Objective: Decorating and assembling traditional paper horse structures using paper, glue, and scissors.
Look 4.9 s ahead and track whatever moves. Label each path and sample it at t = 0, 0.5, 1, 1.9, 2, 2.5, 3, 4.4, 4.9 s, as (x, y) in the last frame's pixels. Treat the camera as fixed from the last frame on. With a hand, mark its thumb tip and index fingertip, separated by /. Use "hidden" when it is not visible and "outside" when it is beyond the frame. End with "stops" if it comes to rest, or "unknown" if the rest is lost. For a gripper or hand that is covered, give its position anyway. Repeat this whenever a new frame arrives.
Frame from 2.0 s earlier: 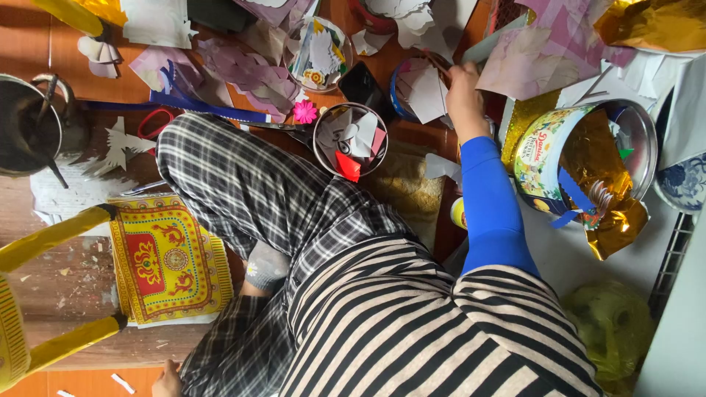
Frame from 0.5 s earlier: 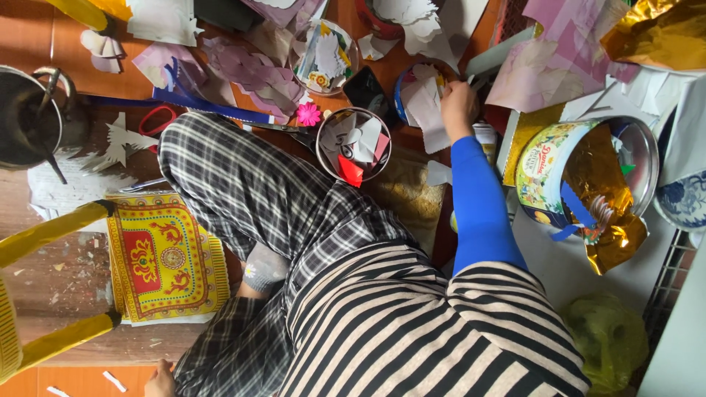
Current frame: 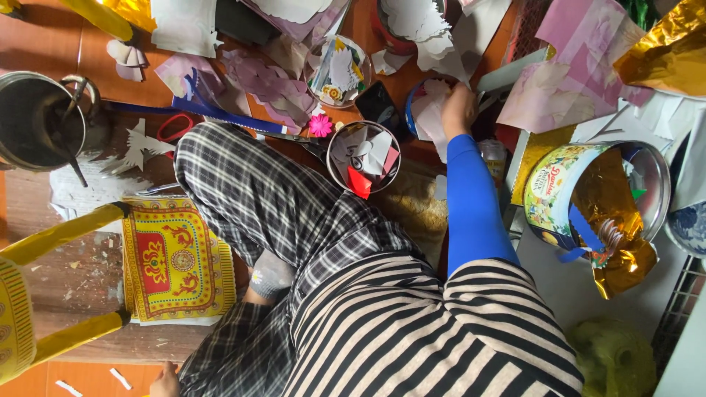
yellow paper triangle: hidden hidden hidden (464, 107) (463, 109) (415, 97) (232, 221) (278, 196) (263, 186)
white paper scrap: (434, 119) (438, 123) (436, 118) (433, 142) stops
left hand: (170, 348)/(179, 356) (168, 347)/(175, 356) (166, 343)/(171, 353) (156, 344)/(157, 357) (152, 346)/(153, 357) (149, 343)/(143, 339) (243, 238)/(221, 214) (244, 234)/(252, 229) (244, 238)/(250, 231)
right hand: (452, 90)/(455, 91) (449, 93)/(449, 91) (451, 90)/(457, 89) (468, 88)/(475, 87) (469, 87)/(476, 85) (442, 74)/(447, 68) (266, 198)/(262, 193) (281, 194)/(286, 190) (260, 230)/(267, 219)

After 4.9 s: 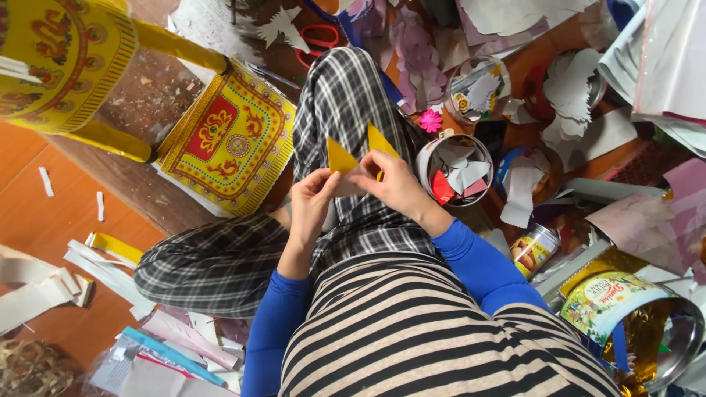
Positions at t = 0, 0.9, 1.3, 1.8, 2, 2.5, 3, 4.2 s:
yellow paper triangle: (381, 146) (391, 158) stops
yellow paper triangle: (343, 165) (322, 168) (320, 171) (328, 175) (325, 177) (326, 184) (327, 177) (243, 214)
left hand: (337, 177)/(342, 175) (333, 185)/(325, 177) (304, 179)/(292, 170) (308, 176)/(305, 170) (322, 180)/(318, 175) (307, 180)/(311, 179) (318, 186)/(316, 173) (225, 209)/(242, 193)
right hand: (355, 179)/(364, 173) (347, 182)/(344, 177) (355, 173)/(349, 162) (343, 185)/(358, 185) (332, 191)/(347, 187) (339, 183)/(341, 180) (351, 178)/(347, 175) (252, 221)/(242, 223)

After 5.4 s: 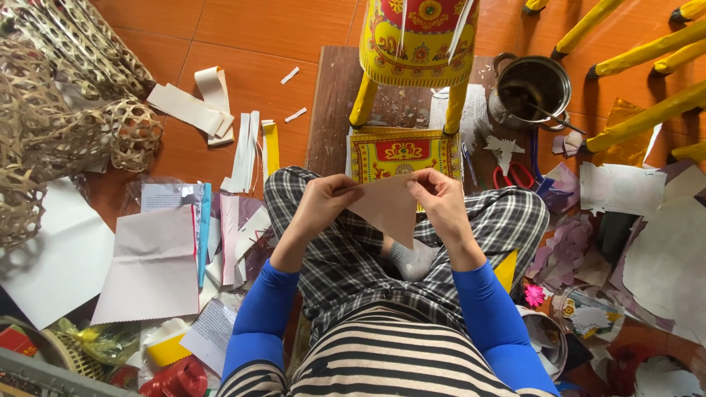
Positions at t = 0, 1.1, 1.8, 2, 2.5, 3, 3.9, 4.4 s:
yellow paper triangle: (389, 205) (375, 196) (376, 237) (379, 238) (382, 237) (379, 228) (387, 211) (389, 216)
left hand: (361, 192)/(358, 189) (367, 195)/(371, 189) (361, 227)/(370, 222) (358, 230)/(371, 224) (393, 218)/(395, 217) (383, 208)/(380, 205) (383, 208)/(379, 187) (372, 222)/(385, 208)
right hand: (409, 182)/(406, 182) (414, 181)/(412, 175) (425, 222)/(421, 221) (426, 224)/(421, 222) (426, 218)/(412, 211) (424, 185)/(408, 188) (419, 196)/(416, 195) (424, 210)/(418, 203)

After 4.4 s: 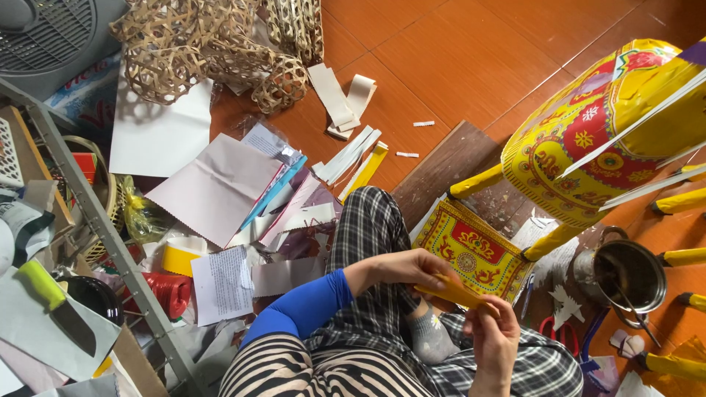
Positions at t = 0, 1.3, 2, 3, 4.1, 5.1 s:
yellow paper triangle: (455, 292) (464, 300) (469, 293) (490, 309) (460, 265) (460, 283)
left hand: (442, 286)/(459, 283) (462, 306)/(457, 315) (461, 295)/(452, 308) (437, 297)/(435, 298) (449, 265)/(451, 265) (445, 278)/(447, 274)
right hand: (484, 309)/(484, 299) (482, 296)/(479, 292) (495, 291)/(494, 283) (520, 303)/(516, 310) (458, 293)/(463, 287) (474, 289)/(471, 281)

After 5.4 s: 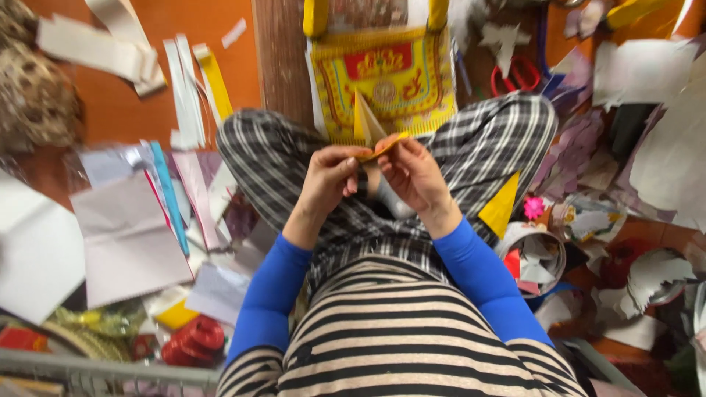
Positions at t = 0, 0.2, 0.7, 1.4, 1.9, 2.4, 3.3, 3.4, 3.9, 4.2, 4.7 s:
yellow paper triangle: (378, 150) (386, 161) (364, 156) (377, 132) (362, 132) (336, 124) (349, 127) (350, 126) (349, 126) (353, 126) (355, 127)
round metal tin of paper scraps: (532, 260) (532, 260) (532, 260) (532, 260) (532, 260) (532, 260) (532, 260) (535, 248) (551, 268) (561, 254) (571, 280)
left hand: (354, 158)/(364, 154) (355, 156)/(366, 163) (367, 150)/(359, 138) (360, 160)/(355, 119) (338, 148)/(346, 149) (323, 137)/(332, 137) (334, 141)/(338, 144) stops
right hand: (402, 141)/(389, 141) (401, 152)/(390, 152) (371, 159)/(376, 154) (369, 159)/(378, 144) (381, 167)/(385, 147) (556, 195)/(556, 195) (530, 262)/(538, 266) (523, 261)/(531, 266) (557, 285)/(559, 282) (563, 278)/(562, 280) (573, 252)/(572, 249)

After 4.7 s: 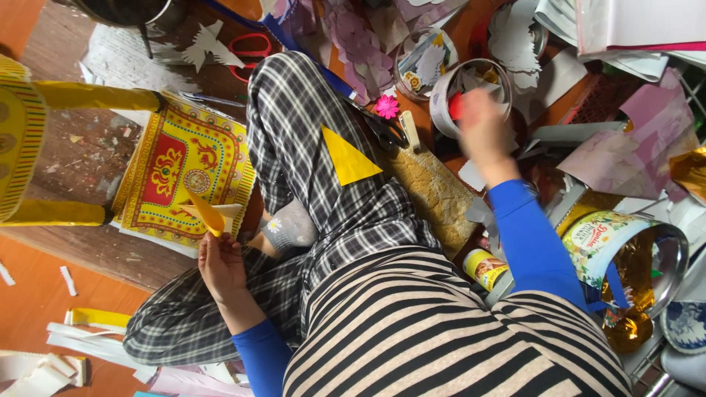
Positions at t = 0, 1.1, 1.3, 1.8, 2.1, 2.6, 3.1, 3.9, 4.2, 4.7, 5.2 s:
yellow paper triangle: (206, 214) (186, 242) (192, 256) (209, 243) (217, 230) (169, 186) (159, 213) stops
yellow paper triangle: (227, 216) (227, 216) (227, 216) (227, 216) (227, 216) (227, 216) (214, 197) (230, 205) (238, 204) (222, 206) (226, 205)
small cream stapler: (409, 131) (210, 254) (217, 264) (223, 250) (224, 236) (226, 217) (242, 211) hidden hidden (228, 207) (243, 218)
left hand: (204, 237)/(211, 234) (203, 251)/(207, 245) (209, 255)/(203, 250) (223, 248)/(219, 239) (230, 235)/(227, 230) (189, 200)/(193, 195) (217, 223)/(194, 205) (225, 204)/(221, 203) (235, 202)/(226, 202) (217, 207)/(218, 201) (218, 209)/(222, 206)
right hand: (462, 103)/(460, 101) (233, 236)/(223, 225) (236, 250)/(226, 234) (239, 235)/(247, 236) (237, 226)/(242, 227) (241, 210)/(224, 199) (228, 189)/(221, 188) (234, 173)/(216, 139) (228, 174)/(216, 135) (234, 202)/(221, 193) (227, 184)/(225, 178)

